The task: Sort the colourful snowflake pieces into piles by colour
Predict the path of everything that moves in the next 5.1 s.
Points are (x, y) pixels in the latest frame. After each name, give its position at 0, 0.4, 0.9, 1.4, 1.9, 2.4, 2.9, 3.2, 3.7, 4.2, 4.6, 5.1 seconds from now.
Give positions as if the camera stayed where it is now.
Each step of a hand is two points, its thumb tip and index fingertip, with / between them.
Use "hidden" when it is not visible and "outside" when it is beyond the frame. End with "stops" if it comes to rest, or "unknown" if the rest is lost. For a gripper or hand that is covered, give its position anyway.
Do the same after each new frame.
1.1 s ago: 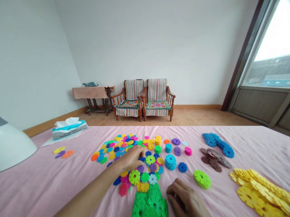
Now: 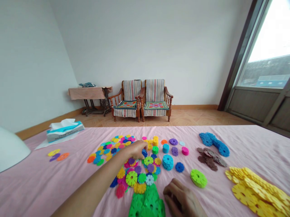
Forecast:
bunch of dark blue snowflake pieces: (145, 153) (140, 151) (146, 164) (150, 162) (145, 154) (152, 155) (154, 155) (170, 167) (189, 193) (191, 151) (181, 155) (185, 163)
left hand: (148, 154)/(148, 150) (145, 155)/(145, 151) (145, 170)/(156, 168) (151, 168)/(160, 161) (146, 159)/(151, 157) (154, 154)/(153, 149) (157, 160)/(156, 158) (176, 173)/(174, 170) (187, 172)/(193, 178) (135, 176)/(136, 174) (125, 180)/(126, 179) (124, 178)/(123, 176)
right hand: (167, 196)/(164, 202) (167, 196)/(164, 202) (167, 196)/(164, 201) (167, 196)/(164, 201) (167, 196)/(164, 203) (167, 197)/(164, 202) (171, 184)/(168, 183) (178, 169)/(175, 172) (183, 168)/(176, 173) (182, 149)/(185, 157) (179, 160)/(177, 160) (185, 159)/(180, 162)

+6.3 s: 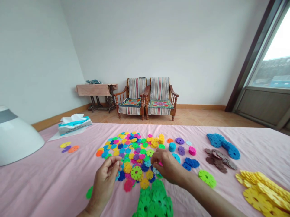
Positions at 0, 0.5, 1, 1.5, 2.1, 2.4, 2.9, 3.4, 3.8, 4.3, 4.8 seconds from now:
bunch of dark blue snowflake pieces: (154, 165) (155, 166) (151, 165) (148, 164) (160, 154) (158, 167) (153, 173) (164, 159) (192, 157) (190, 162) (190, 162)
left hand: (121, 161)/(120, 161) (122, 162)/(121, 162) (122, 162)/(122, 162) (121, 163)/(122, 163) (122, 163)/(122, 163) (122, 163)/(123, 163) (123, 164)/(123, 163) (123, 164)/(124, 164) (124, 164)/(124, 164) (124, 164)/(124, 163) (121, 173)/(121, 172)
right hand: (156, 164)/(150, 164) (153, 169)/(153, 164) (152, 161)/(148, 159) (152, 166)/(145, 168) (155, 150)/(156, 157) (154, 176)/(154, 178) (152, 183)/(151, 175) (163, 167)/(160, 164) (190, 161)/(187, 162) (188, 158)/(183, 157) (170, 185)/(169, 193)

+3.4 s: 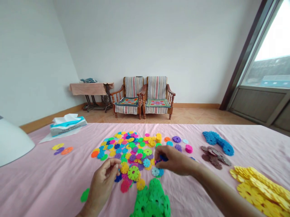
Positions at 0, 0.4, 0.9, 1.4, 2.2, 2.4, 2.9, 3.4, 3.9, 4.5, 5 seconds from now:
bunch of dark blue snowflake pieces: (162, 159) (188, 156) (187, 161) stops
bunch of dark blue snowflake pieces: (118, 177) (118, 177) (118, 177) (118, 177) (122, 168) (122, 168) (123, 163) (116, 162) (135, 180) (135, 178) (129, 168)
left hand: (120, 165)/(120, 164) (121, 164)/(120, 164) (120, 164)/(120, 164) (117, 174)/(118, 173) (120, 166)/(124, 166) (120, 167)/(123, 169) (121, 163)/(121, 162) (116, 159)/(114, 160) (133, 182)/(140, 178) (135, 185)/(141, 177) (133, 157)/(133, 169)
right hand: (160, 166)/(157, 163) (187, 160)/(184, 161) (185, 156)/(180, 155) (167, 184)/(167, 192) (168, 182)/(168, 191) stops

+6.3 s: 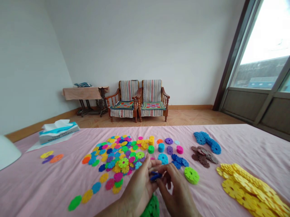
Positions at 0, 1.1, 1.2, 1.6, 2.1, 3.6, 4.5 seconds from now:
bunch of dark blue snowflake pieces: (155, 176) (174, 160) (176, 158) (176, 158) (176, 158) (176, 158) hidden
bunch of dark blue snowflake pieces: (102, 168) (102, 168) (102, 168) (102, 169) (108, 151) (120, 141) (156, 161)
left hand: (150, 155)/(160, 162) (104, 171)/(107, 168) (103, 172)/(106, 167) (104, 172)/(102, 170) (109, 157)/(108, 153) (124, 137)/(123, 135) (160, 169)/(163, 157)
right hand: (161, 181)/(157, 176) (173, 163)/(172, 167) (165, 174)/(164, 180) (161, 184)/(160, 191) (160, 184)/(158, 190) (160, 183)/(159, 190) (166, 167)/(166, 165)

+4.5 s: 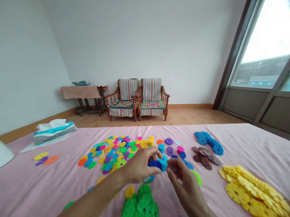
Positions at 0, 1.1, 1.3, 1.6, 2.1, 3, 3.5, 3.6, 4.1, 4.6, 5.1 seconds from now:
bunch of dark blue snowflake pieces: (155, 165) (183, 155) (182, 155) (181, 161) (181, 161) (181, 161) (181, 161) (181, 161) hidden hidden hidden
dark blue snowflake piece: hidden hidden hidden hidden (125, 141) (124, 141) (123, 141) (123, 141) (154, 175) (175, 157) (174, 159)
left hand: (159, 173)/(163, 160) (141, 154)/(141, 153) (137, 150)/(136, 149) (129, 144)/(128, 144) (123, 145)/(123, 144) (126, 141)/(125, 137) unknown
right hand: (166, 170)/(165, 168) (186, 156)/(184, 155) (188, 156)/(185, 154) (192, 158)/(186, 159) (165, 193)/(161, 202) (165, 193)/(161, 199) (165, 192)/(161, 199) (165, 192)/(161, 199) (160, 180)/(158, 178) (178, 158)/(176, 158) (178, 160)/(176, 162)

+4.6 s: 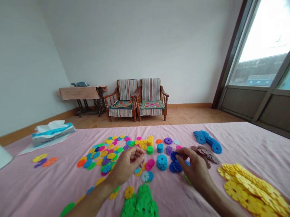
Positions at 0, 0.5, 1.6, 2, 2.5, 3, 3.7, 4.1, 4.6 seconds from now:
dark blue snowflake piece: (97, 149) (97, 149) hidden hidden hidden (120, 151) (180, 153) (183, 159) hidden
left hand: (146, 158)/(145, 157) (122, 142)/(122, 143) (101, 153)/(102, 154) (111, 164)/(113, 166) (115, 157)/(121, 153) (120, 153)/(121, 151) (144, 168)/(144, 167) (123, 165)/(123, 164) (115, 159)/(115, 157)
right hand: (177, 157)/(175, 157) (177, 160)/(176, 161) (160, 184)/(160, 194) (160, 185)/(160, 194) (160, 186)/(159, 194) (160, 182)/(159, 189) (179, 154)/(181, 161) (185, 157)/(191, 165) (171, 165)/(170, 170)

